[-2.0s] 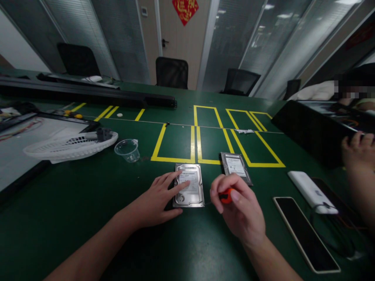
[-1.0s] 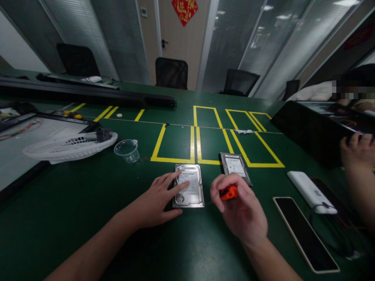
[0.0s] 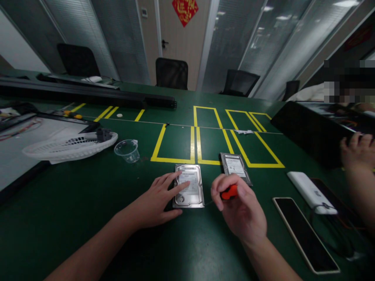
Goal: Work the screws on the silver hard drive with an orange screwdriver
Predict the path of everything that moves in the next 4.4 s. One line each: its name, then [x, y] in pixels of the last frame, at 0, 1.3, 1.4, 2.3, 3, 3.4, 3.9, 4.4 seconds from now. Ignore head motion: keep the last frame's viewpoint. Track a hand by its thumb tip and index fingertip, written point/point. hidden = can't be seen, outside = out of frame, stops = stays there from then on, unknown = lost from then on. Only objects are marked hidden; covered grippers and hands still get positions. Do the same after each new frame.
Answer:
right hand: [237, 184]/[222, 194] [230, 187]/[217, 196] [230, 187]/[217, 196] [233, 187]/[219, 196] stops

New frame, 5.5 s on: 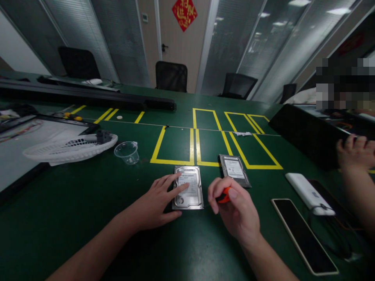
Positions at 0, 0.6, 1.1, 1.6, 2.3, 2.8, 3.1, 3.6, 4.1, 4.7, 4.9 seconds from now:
right hand: [229, 186]/[216, 198] [231, 186]/[218, 197] [232, 189]/[221, 197] [229, 191]/[223, 194] [231, 188]/[219, 196] [225, 192]/[222, 194] [225, 191]/[219, 193] [225, 192]/[217, 195] stops

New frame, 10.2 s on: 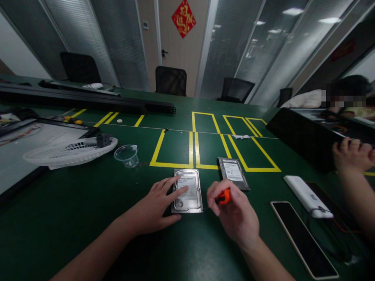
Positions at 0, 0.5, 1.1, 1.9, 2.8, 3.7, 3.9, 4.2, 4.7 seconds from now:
right hand: [231, 186]/[215, 201] [226, 193]/[217, 201] [234, 189]/[218, 206] [235, 189]/[218, 202] [229, 193]/[220, 199] [224, 194]/[223, 195] [224, 193]/[222, 193] [233, 187]/[216, 192] [227, 191]/[221, 191]

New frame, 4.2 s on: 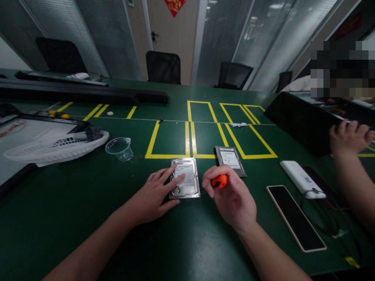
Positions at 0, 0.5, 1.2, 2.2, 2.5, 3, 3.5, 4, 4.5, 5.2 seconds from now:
right hand: [228, 174]/[211, 180] [222, 178]/[216, 179] [228, 174]/[211, 177] [218, 180]/[217, 178] [227, 174]/[213, 183] [229, 175]/[214, 183] [218, 180]/[218, 182] [217, 180]/[217, 183] [227, 175]/[212, 184] [227, 175]/[213, 183]

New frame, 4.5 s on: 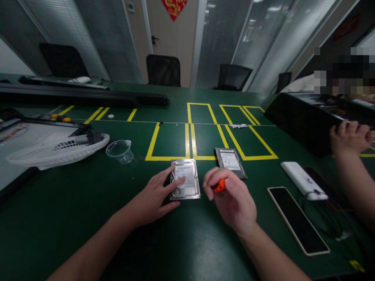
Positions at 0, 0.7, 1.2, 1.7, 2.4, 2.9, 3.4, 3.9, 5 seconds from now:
right hand: [226, 177]/[211, 187] [226, 177]/[212, 185] [223, 179]/[218, 179] [216, 184]/[218, 183] [223, 179]/[217, 183] [230, 176]/[212, 185] [220, 181]/[215, 179] [217, 184]/[219, 183] [221, 181]/[213, 185]

